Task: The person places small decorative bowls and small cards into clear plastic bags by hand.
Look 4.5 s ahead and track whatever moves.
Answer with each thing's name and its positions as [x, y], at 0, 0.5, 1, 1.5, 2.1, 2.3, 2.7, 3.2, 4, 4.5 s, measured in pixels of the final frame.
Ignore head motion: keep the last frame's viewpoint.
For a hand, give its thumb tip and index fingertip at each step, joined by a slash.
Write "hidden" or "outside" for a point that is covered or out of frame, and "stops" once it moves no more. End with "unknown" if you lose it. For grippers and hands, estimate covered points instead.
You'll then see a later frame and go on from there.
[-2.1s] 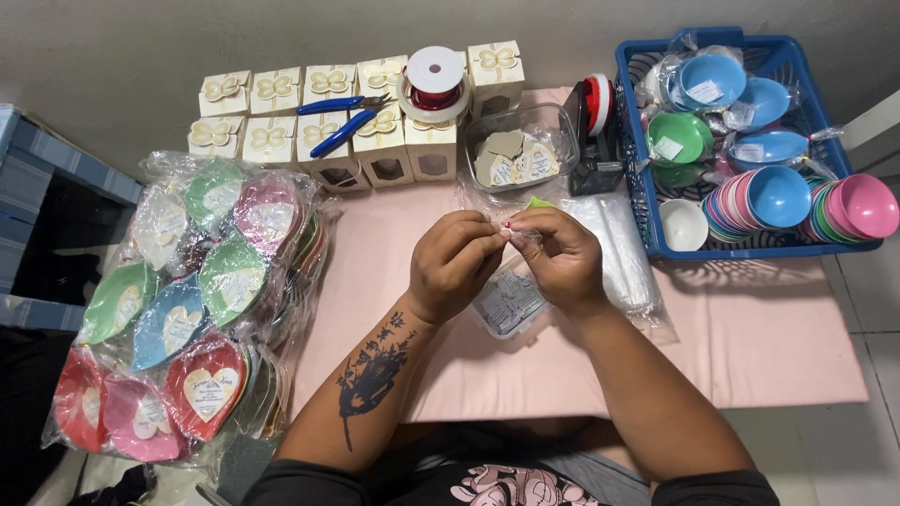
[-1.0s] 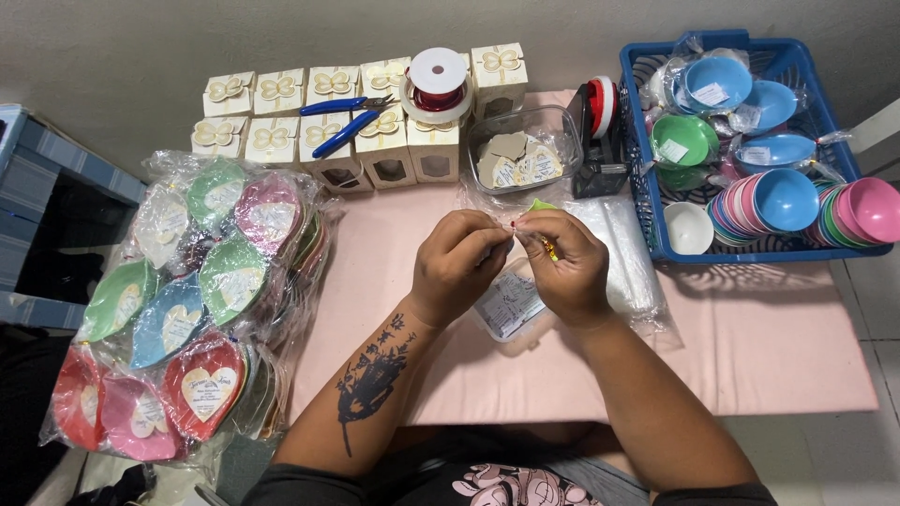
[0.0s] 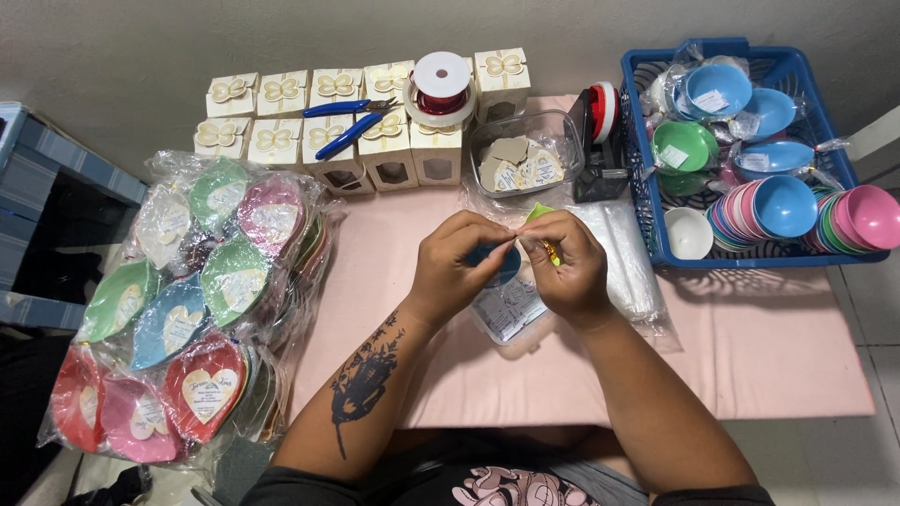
blue bowl wrapped in clear bag with card: [494, 261] [494, 266] [494, 263] [483, 251] [502, 204] [503, 205] [506, 205] [581, 208] [792, 71] [792, 71]
left hand: [511, 244]/[510, 236] [504, 237]/[506, 231] [481, 219]/[497, 207] [474, 218]/[494, 227] [441, 203]/[470, 209] [447, 203]/[476, 210] [456, 203]/[483, 216] [468, 206]/[492, 216] [482, 206]/[498, 213] [488, 217]/[503, 221]
right hand: [523, 236]/[528, 239] [523, 229]/[523, 222] [520, 231]/[523, 230] [522, 240]/[518, 237] [542, 214]/[532, 227] [544, 211]/[536, 224] [538, 217]/[536, 224] [608, 211]/[594, 196] [838, 92]/[856, 33] [686, 321]/[678, 321]

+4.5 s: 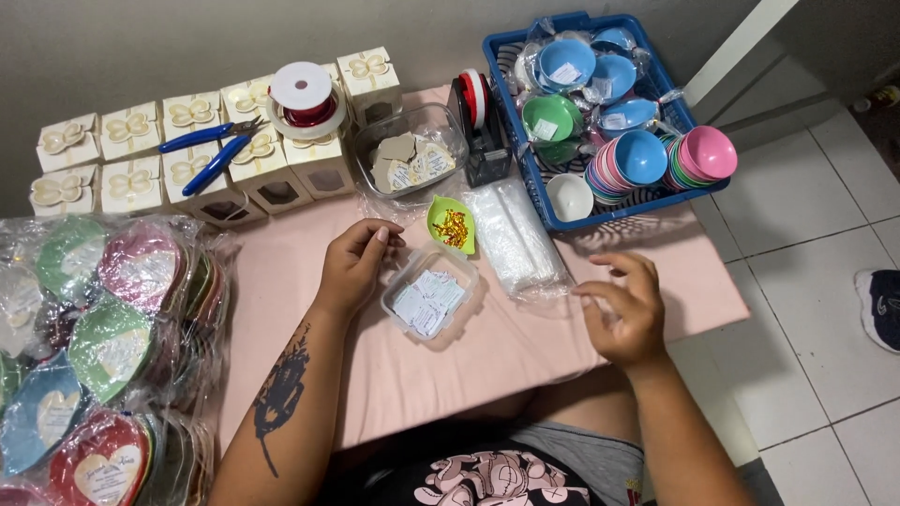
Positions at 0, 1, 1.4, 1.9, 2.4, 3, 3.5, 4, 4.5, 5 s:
small clear plastic bag: hidden hidden hidden hidden hidden hidden hidden hidden [564, 280] [591, 300]
left hand: [386, 230]/[403, 231] [401, 246]/[413, 256] [518, 315]/[521, 268] [515, 287]/[519, 269] [519, 287]/[523, 273] [526, 291]/[524, 288] [528, 303]/[532, 303] [526, 302]/[532, 295] [529, 312]/[533, 292] [526, 317]/[532, 291]
right hand: [587, 291]/[579, 292] [546, 301]/[536, 275] [541, 300]/[539, 277] [538, 290]/[537, 281] [534, 280]/[532, 280] [540, 281]/[530, 257] [542, 277]/[540, 274] [550, 276]/[548, 277] [569, 297]/[570, 300] [646, 312]/[634, 317]

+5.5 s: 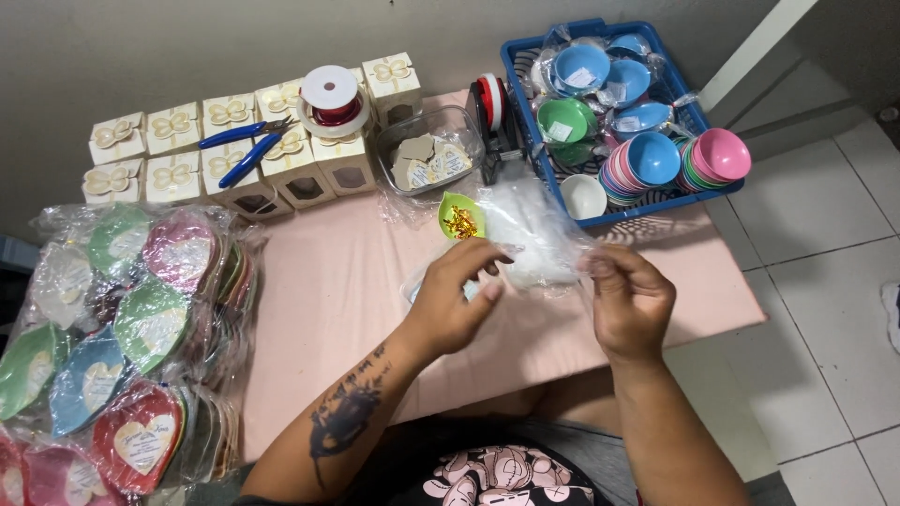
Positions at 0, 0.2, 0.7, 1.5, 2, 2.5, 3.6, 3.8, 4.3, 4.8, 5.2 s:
small clear plastic bag: [537, 233] [431, 219] [377, 200] [413, 207] [424, 202] [423, 202] [400, 198] [406, 203] [414, 211] stops
left hand: [500, 291]/[513, 261] [451, 224]/[456, 224] [391, 202]/[396, 208] [427, 217]/[423, 222] [428, 222]/[426, 219] [392, 205]/[407, 196] [375, 201]/[392, 176] [390, 203]/[399, 179] [387, 203]/[405, 192] stops
right hand: [597, 261]/[592, 259] [496, 231]/[492, 226] [450, 209]/[441, 183] [444, 207]/[455, 175] [450, 205]/[462, 172] [452, 204]/[468, 150] [427, 252]/[407, 206] [422, 260]/[403, 203] [572, 156]/[565, 149] [581, 174]/[574, 179] [592, 163]/[581, 168]

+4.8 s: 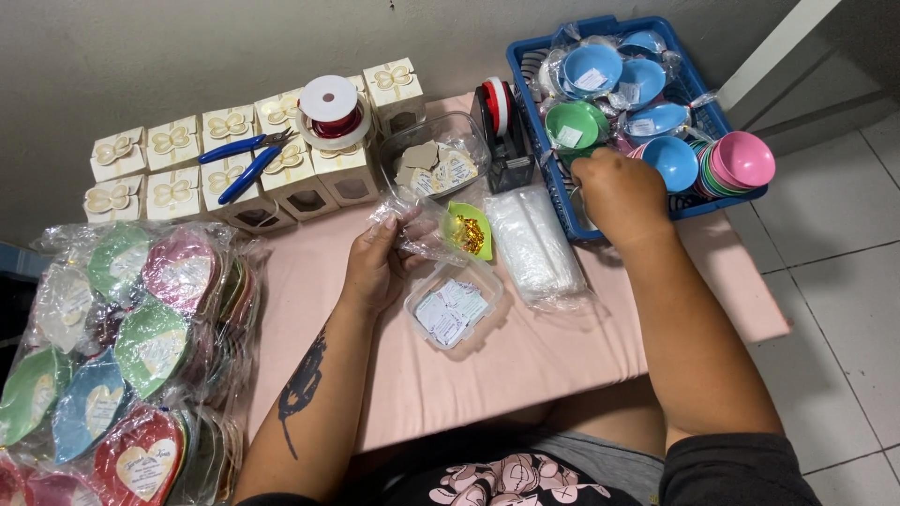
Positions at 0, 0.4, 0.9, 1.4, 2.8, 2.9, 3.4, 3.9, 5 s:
small white bowl: [591, 209] [600, 201] [475, 201] [421, 215] [402, 237] [398, 232] [391, 224] stops
small clear plastic bag: [418, 229] [417, 226] [392, 210] [387, 202] [424, 225] [422, 221] stops
left hand: [391, 219]/[414, 209] [391, 219]/[415, 208] [364, 215]/[378, 196] [407, 226]/[390, 191] [419, 228]/[416, 205] [414, 223]/[410, 201] [393, 212]/[393, 193] [405, 216]/[401, 195] [399, 214]/[402, 191]
right hand: [592, 183]/[585, 188] [604, 172]/[592, 179] [510, 180]/[504, 179] [471, 195]/[456, 182] [467, 215]/[454, 194] [463, 212]/[460, 183] [439, 319]/[428, 298] [448, 330]/[432, 304] [441, 300]/[432, 296]

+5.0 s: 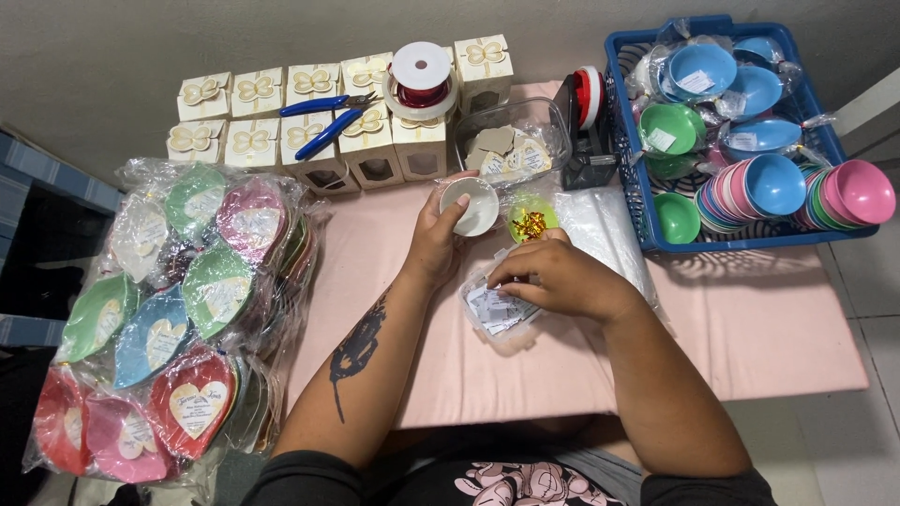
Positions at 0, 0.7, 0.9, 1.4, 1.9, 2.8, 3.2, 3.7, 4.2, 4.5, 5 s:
small white bowl: [470, 207] [463, 208] [468, 209] [476, 214] [488, 221] [487, 216] [493, 223] [498, 230] [521, 211] [518, 214] [493, 229]
small clear plastic bag: [487, 200] [490, 200] [495, 203] [498, 210] [501, 216] [501, 213] [504, 220] [505, 225] [526, 211] [522, 214] [502, 224]
small white printed card: [498, 292] [556, 186] [542, 201] [528, 216] [512, 215] [493, 227] [497, 232] [501, 242] [522, 218] [517, 224] hidden
left hand: [469, 195]/[474, 171] [459, 197]/[469, 173] [467, 197]/[474, 175] [476, 200]/[484, 182] [494, 216]/[500, 198] [484, 202]/[491, 191] [481, 208]/[495, 202] [487, 216]/[501, 216] [466, 202]/[485, 180] [492, 224]/[479, 166] [521, 247]/[513, 196]
right hand: [498, 289]/[489, 284] [577, 182]/[571, 175] [554, 191]/[551, 180] [543, 201]/[546, 178] [528, 221]/[543, 163] [517, 231]/[532, 170] [529, 219]/[532, 178] [521, 217]/[516, 206] [553, 206]/[553, 194] [547, 207]/[547, 198] [526, 211]/[515, 204]

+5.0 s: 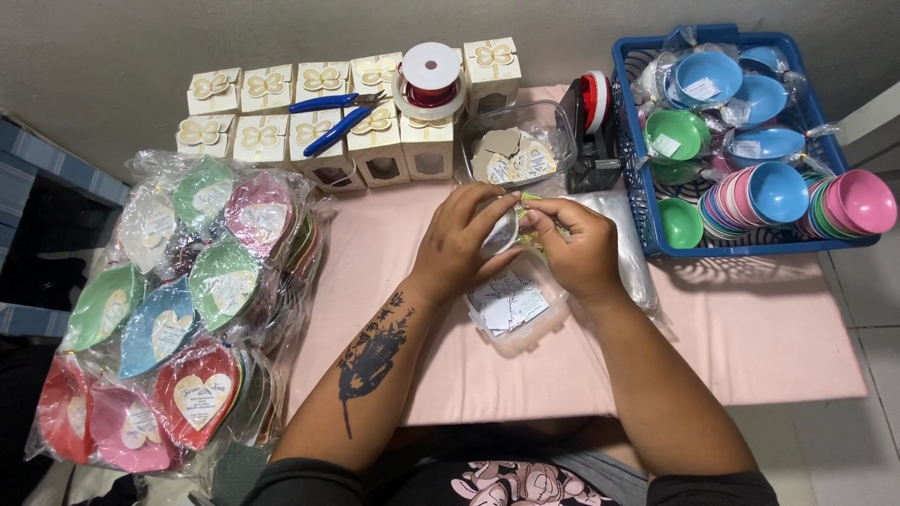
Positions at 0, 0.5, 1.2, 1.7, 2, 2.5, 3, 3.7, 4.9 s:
small white bowl: [498, 229] [464, 201] [456, 206] [468, 213] [469, 214] [465, 214] [474, 215] [489, 236] [480, 236]
small clear plastic bag: [506, 225] [479, 190] [460, 192] [473, 197] [473, 200] [470, 198] [480, 195] [500, 228] [493, 223]
left hand: [525, 248]/[518, 197] [470, 201]/[477, 177] [420, 186]/[460, 172] [453, 195]/[483, 187] [448, 189]/[484, 187] [437, 181]/[485, 181] [458, 196]/[487, 188] [513, 253]/[510, 206] [507, 240]/[510, 211]
right hand: [530, 212]/[520, 205] [574, 209]/[584, 174] [480, 268]/[474, 214] [480, 272]/[478, 209] [486, 255]/[493, 195] [481, 261]/[479, 207] [490, 252]/[488, 217] [503, 231]/[498, 220] [503, 230]/[509, 223]

